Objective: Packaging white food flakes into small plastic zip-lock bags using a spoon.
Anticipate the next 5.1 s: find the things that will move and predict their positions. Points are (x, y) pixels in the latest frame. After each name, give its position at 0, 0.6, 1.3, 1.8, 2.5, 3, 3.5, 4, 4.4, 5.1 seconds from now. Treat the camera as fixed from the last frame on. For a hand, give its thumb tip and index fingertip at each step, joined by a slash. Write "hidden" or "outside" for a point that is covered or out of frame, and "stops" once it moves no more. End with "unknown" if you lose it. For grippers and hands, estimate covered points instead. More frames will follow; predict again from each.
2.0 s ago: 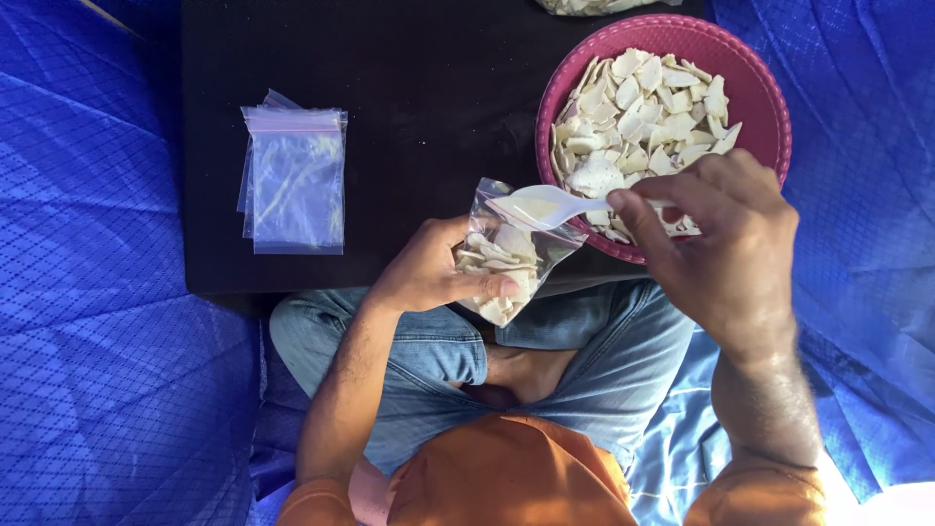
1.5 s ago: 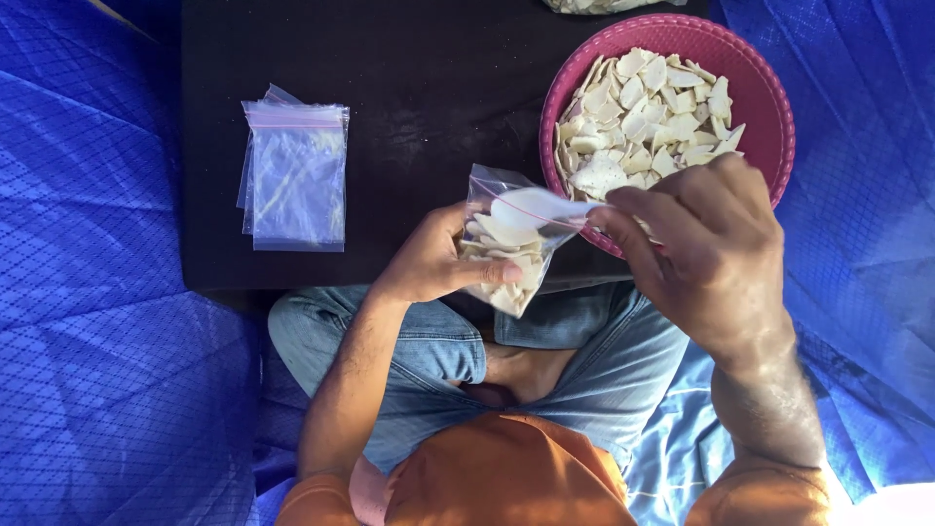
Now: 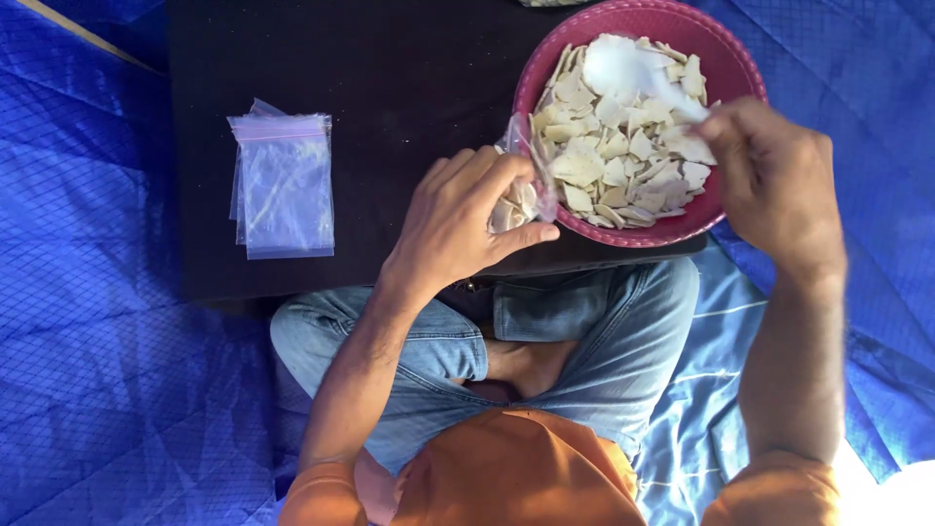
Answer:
white plastic spoon: (653, 82) (730, 139) (653, 175) (560, 176) (649, 144) (646, 174) (613, 184) (606, 179) (610, 179) (621, 177)
clear zip-lock bag with white flakes: (522, 187) (498, 180) (504, 187) (497, 184) (430, 167) (435, 186) (445, 184) (446, 179) (439, 182) (439, 185)
left hand: (558, 237)/(525, 181) (520, 224)/(514, 210) (521, 232)/(518, 223) (525, 232)/(526, 221) (403, 165)/(389, 156) (422, 172)/(391, 149) (426, 194)/(409, 148) (422, 183)/(404, 138) (431, 201)/(386, 123) (456, 207)/(420, 140)
right hand: (712, 125)/(702, 131) (778, 127)/(780, 130) (711, 180)/(701, 165) (599, 184)/(601, 186) (702, 155)/(702, 141) (696, 176)/(696, 165) (658, 184)/(660, 173) (648, 180)/(652, 169) (654, 181)/(655, 169) (670, 177)/(671, 166)

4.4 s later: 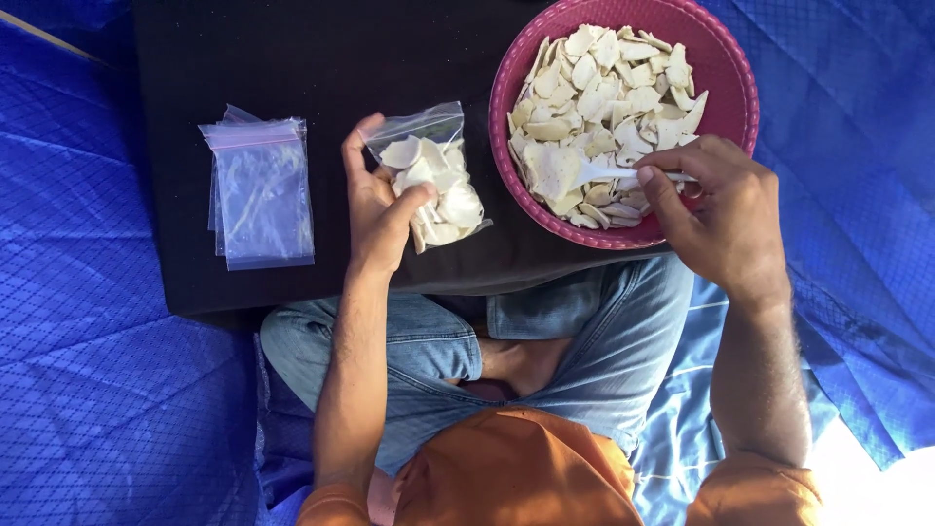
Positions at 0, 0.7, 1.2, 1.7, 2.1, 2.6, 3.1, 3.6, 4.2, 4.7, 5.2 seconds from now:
white plastic spoon: (606, 172) (618, 170) (658, 169) (670, 132) (648, 162) (638, 173) (618, 190) (610, 165) (551, 218) (552, 195) (537, 195)
clear zip-lock bag with white flakes: (432, 178) (432, 181) (423, 172) (432, 181) (437, 187) (437, 189) (426, 178) (461, 210) (479, 239) (476, 236) (468, 237)
left hand: (425, 198)/(377, 118) (450, 204)/(412, 135) (439, 196)/(403, 138) (436, 185)/(422, 153) (443, 198)/(430, 157) (451, 216)/(428, 150) (424, 183)/(419, 153) (462, 224)/(459, 192) (477, 260)/(481, 226) (471, 257)/(475, 219) (462, 256)/(467, 220)
right hand: (651, 174)/(653, 162) (668, 169)/(669, 158) (714, 167)/(712, 160) (711, 132)/(707, 147) (693, 160)/(686, 161) (680, 167)/(684, 165) (674, 189)/(669, 183) (675, 164)/(672, 158) (603, 207)/(599, 200) (613, 188)/(600, 175) (617, 181)/(590, 178)

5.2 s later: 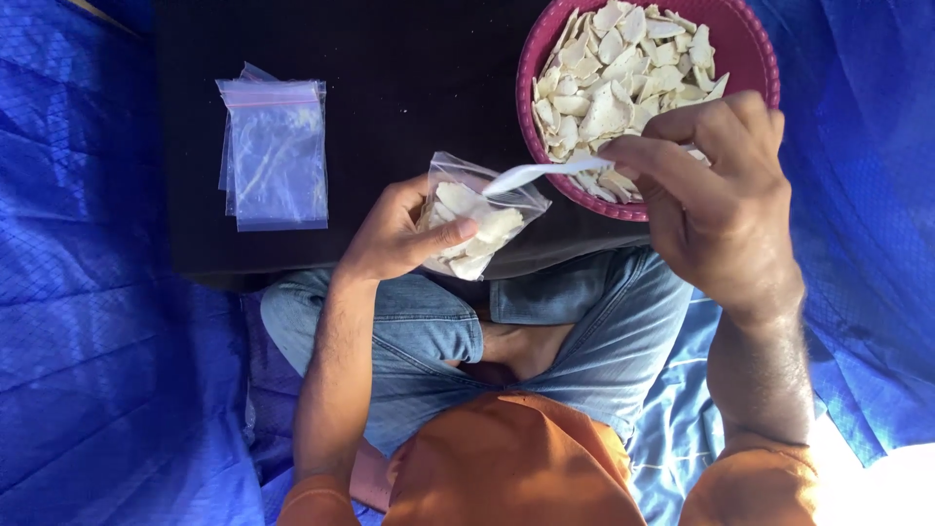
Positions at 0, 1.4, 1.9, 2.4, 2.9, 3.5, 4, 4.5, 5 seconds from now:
white plastic spoon: (552, 169) (673, 131) (642, 158) (673, 108) (617, 164) (691, 98) (672, 108) (658, 105) (614, 130)
clear zip-lock bag with white flakes: (476, 215) (399, 171) (395, 156) (401, 154) (408, 162) (408, 166) (426, 186) (438, 192) (443, 193)
left hand: (470, 233)/(476, 198) (409, 183)/(387, 129) (378, 149)/(388, 129) (414, 168)/(404, 141) (437, 195)/(421, 150) (428, 185)/(420, 147) (407, 156)/(436, 144) (436, 176)/(440, 156) (442, 182)/(442, 157)
right hand: (635, 158)/(608, 152) (736, 142)/(727, 128) (693, 160)/(686, 155) (724, 118)/(721, 106) (657, 169)/(655, 150) (741, 111)/(737, 102) (709, 107)/(710, 94) (688, 101)/(690, 92) (647, 136)/(647, 117)

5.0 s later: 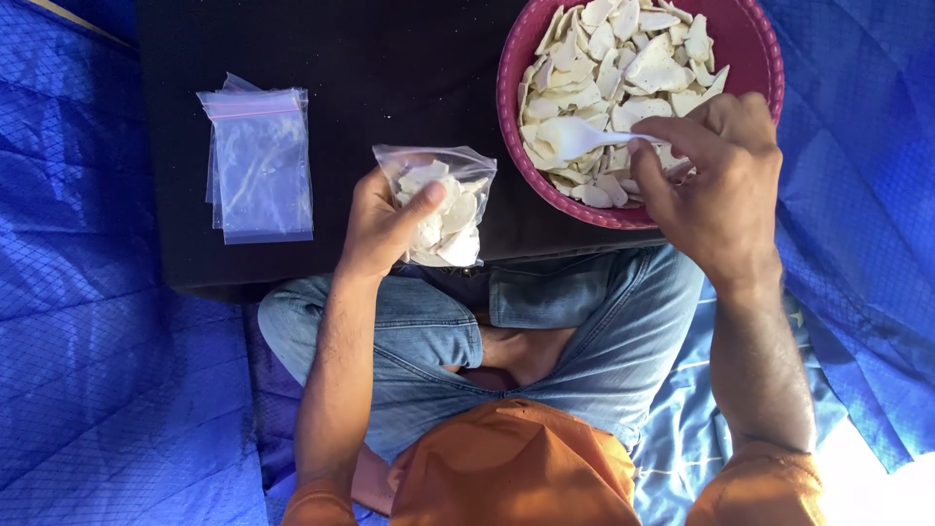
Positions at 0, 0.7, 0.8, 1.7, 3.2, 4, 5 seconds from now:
white plastic spoon: (608, 139) (605, 158) (604, 160) (620, 118) (600, 134) stops
clear zip-lock bag with white flakes: (438, 205) (446, 207) (453, 209) (417, 179) (399, 148) (403, 158) (429, 155)
left hand: (436, 194)/(438, 168) (445, 196)/(450, 178) (459, 213)/(455, 174) (385, 156)/(404, 145) (408, 195)/(384, 137) (413, 212)/(393, 151) (408, 209)/(391, 153)
right hand: (642, 145)/(641, 125) (644, 162)/(644, 144) (647, 162)/(648, 147) (661, 129)/(674, 121) (423, 194)/(423, 140) (430, 198)/(422, 147) (428, 209)/(426, 171)

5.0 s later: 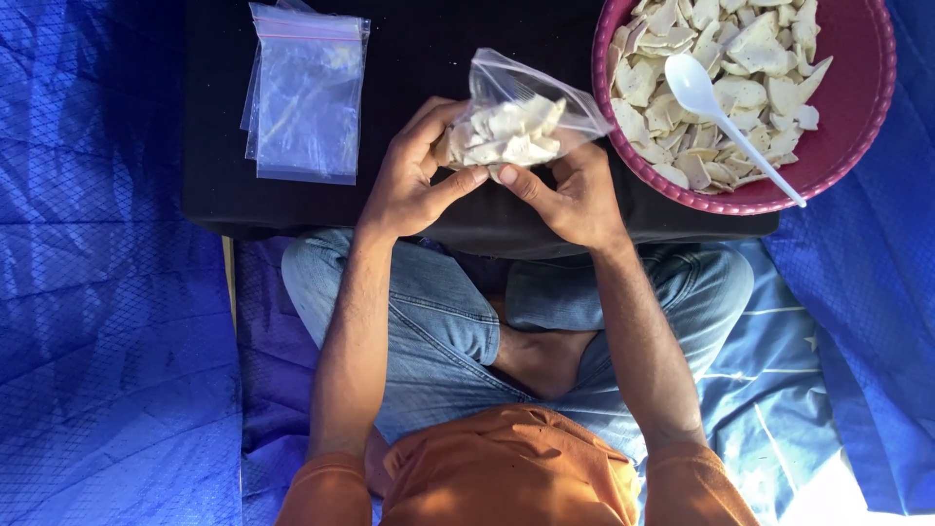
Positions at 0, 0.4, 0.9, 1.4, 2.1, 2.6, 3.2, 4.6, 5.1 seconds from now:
white plastic spoon: (726, 124) (726, 124) (726, 124) (726, 124) (726, 124) (726, 124) (726, 124) (752, 126) (717, 156)
clear zip-lock bag with white flakes: (519, 121) (530, 120) (523, 130) (500, 148) (486, 166) (490, 163) (503, 140) (520, 159) (536, 161)
left hand: (483, 176)/(479, 113) (503, 187)/(493, 118) (497, 182)/(488, 142) (480, 185)/(484, 146) (475, 195)/(480, 158) (481, 187)/(478, 146) (488, 169)/(479, 128) (513, 195)/(513, 155) (536, 193)/(536, 152)
right hand: (505, 179)/(509, 139) (523, 163)/(523, 149) (503, 180)/(509, 161) (503, 177)/(508, 176) (510, 172)/(508, 170) (504, 181)/(512, 155) (487, 187)/(521, 128) (772, 134)/(776, 113) (735, 169)/(727, 150)

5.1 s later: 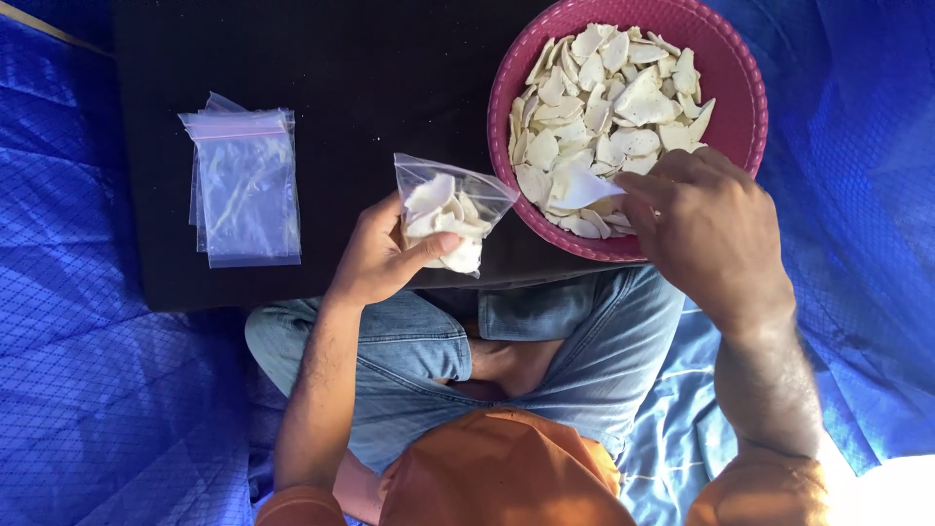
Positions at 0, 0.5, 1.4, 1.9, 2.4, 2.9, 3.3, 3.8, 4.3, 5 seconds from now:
white plastic spoon: (611, 190) (589, 195) (594, 198) (568, 187) (674, 141) (563, 173) (655, 140) (627, 173) (605, 194) (587, 175)
clear zip-lock bag with white flakes: (447, 213) (470, 238) (450, 194) (454, 192) (448, 193) (454, 198) (454, 195) (456, 195) (457, 202) (462, 203)
left hand: (451, 245)/(446, 203) (471, 275)/(469, 226) (446, 213)/(440, 158) (442, 216)/(441, 202) (427, 208)/(436, 206) (432, 220)/(442, 215) (430, 223)/(441, 213) (467, 239)/(444, 226) (467, 243)/(450, 234) (466, 245)/(460, 236)
right hand: (634, 196)/(625, 177) (619, 197)/(610, 174) (619, 198)/(599, 191) (585, 190)/(581, 180) (700, 136)/(685, 130) (589, 173)/(587, 165) (678, 133)/(671, 123) (673, 170)/(657, 162) (618, 190)/(621, 180) (604, 171)/(601, 165)

